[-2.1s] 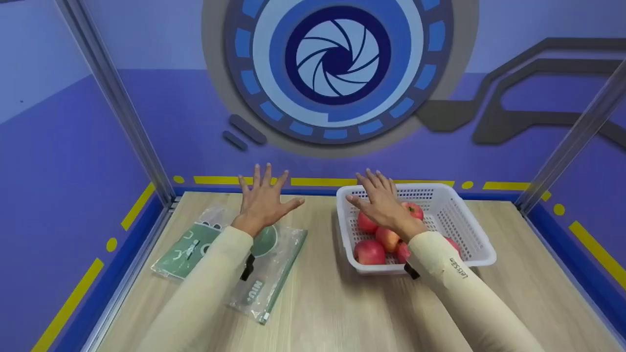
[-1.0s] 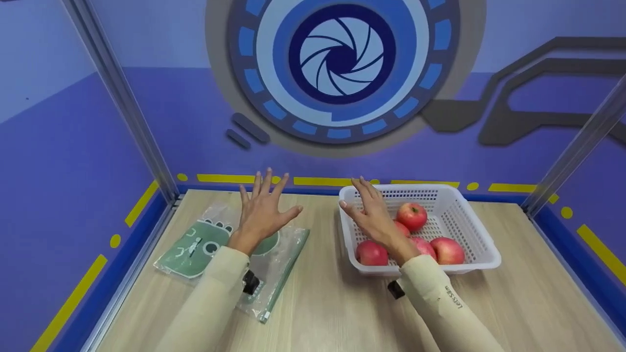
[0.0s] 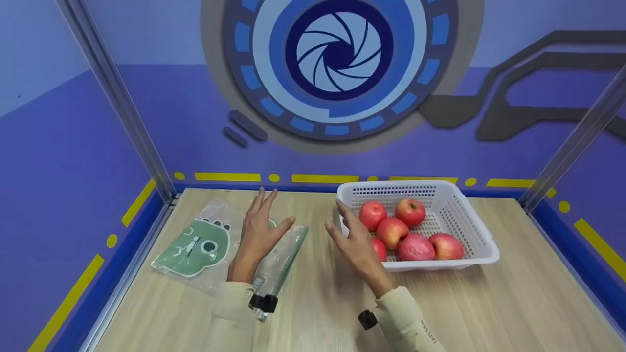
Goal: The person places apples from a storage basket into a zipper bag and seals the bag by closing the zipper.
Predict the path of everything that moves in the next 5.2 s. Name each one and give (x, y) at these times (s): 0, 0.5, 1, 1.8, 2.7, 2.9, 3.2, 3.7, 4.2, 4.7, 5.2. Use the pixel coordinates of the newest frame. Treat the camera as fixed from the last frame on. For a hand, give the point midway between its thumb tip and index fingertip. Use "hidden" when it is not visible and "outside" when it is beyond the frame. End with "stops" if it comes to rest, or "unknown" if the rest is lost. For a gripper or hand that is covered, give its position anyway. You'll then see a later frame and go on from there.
clear zipper bag with green dinosaur print: (228, 257) (228, 257) (228, 257) (228, 257) (234, 251) (241, 252) (249, 255) (257, 255) (263, 245) (263, 241) (258, 241)
left hand: (289, 208) (291, 220) (290, 233) (290, 253) (285, 258) (289, 256) (297, 258) (291, 259) (277, 250) (276, 242) (284, 241)
right hand: (335, 216) (326, 229) (320, 239) (320, 249) (316, 255) (313, 258) (307, 263) (317, 263) (319, 261) (318, 259) (312, 257)

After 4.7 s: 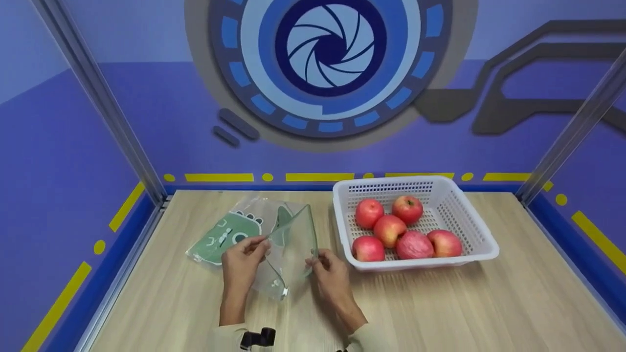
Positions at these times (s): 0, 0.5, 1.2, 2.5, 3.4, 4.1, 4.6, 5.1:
left hand: (271, 244) (279, 243) (253, 243) (257, 238) (263, 235) stops
right hand: (315, 260) (308, 258) (325, 258) (321, 273) (358, 239) (363, 248) stops

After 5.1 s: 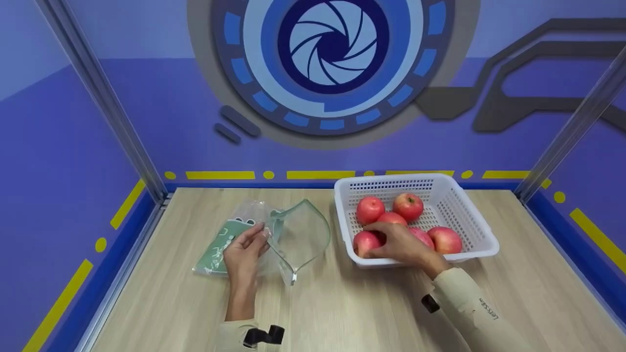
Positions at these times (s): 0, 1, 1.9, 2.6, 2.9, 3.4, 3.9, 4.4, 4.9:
clear zipper bag with green dinosaur print: (264, 242) (268, 242) (270, 243) (274, 243) stops
red apple: (367, 243) (361, 220) (331, 226) (318, 235) (314, 238) (313, 238) (307, 252) stops
left hand: (268, 233) (272, 233) (273, 232) (278, 232) stops
right hand: (364, 245) (362, 219) (333, 226) (319, 236) (315, 240) (313, 239) (325, 239) (348, 224) (372, 214)

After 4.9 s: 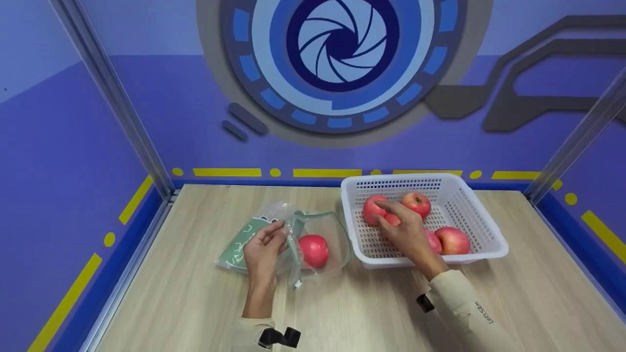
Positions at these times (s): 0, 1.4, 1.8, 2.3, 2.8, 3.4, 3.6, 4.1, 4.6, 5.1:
red-yellow apple: (392, 224) (394, 226) (394, 227) (393, 219) (381, 216) (352, 227) (343, 229) (326, 232) (314, 230) (307, 227)
right hand: (379, 213) (397, 224) (394, 228) (395, 221) (386, 219) (356, 230) (349, 232) (332, 235) (319, 232) (317, 235)

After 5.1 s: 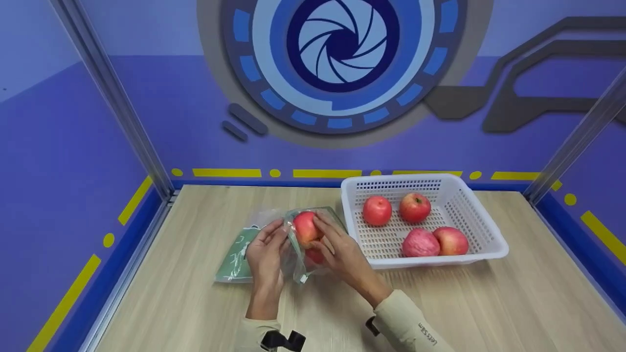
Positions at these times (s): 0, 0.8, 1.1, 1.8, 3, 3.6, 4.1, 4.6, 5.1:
red apple: (315, 255) (315, 255) (315, 255) (308, 241) (303, 245) stops
red-yellow apple: (307, 228) (304, 228) (301, 226) (282, 252) (290, 254) stops
left hand: (288, 228) (281, 227) (278, 226) (272, 221) (288, 226) stops
right hand: (317, 236) (342, 228) (336, 229) (337, 210) (386, 207) (383, 201) (382, 189) (387, 179) (389, 188)

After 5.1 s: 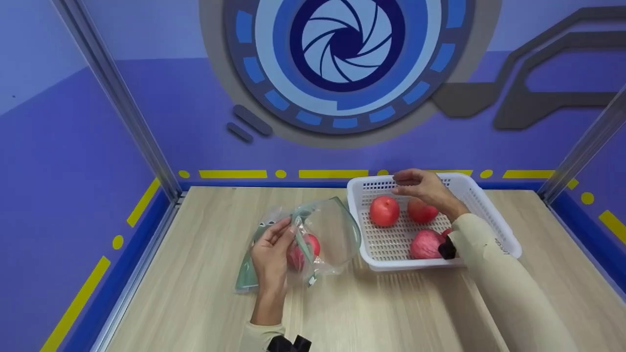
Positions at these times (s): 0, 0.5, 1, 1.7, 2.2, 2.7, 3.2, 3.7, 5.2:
red apple: (384, 211) (384, 211) (384, 211) (383, 210) (384, 199) (388, 183) (383, 182) (376, 195) (325, 234)
right hand: (396, 188) (390, 199) (387, 206) (385, 208) (388, 197) (394, 182) (392, 182) (385, 194) (332, 238)

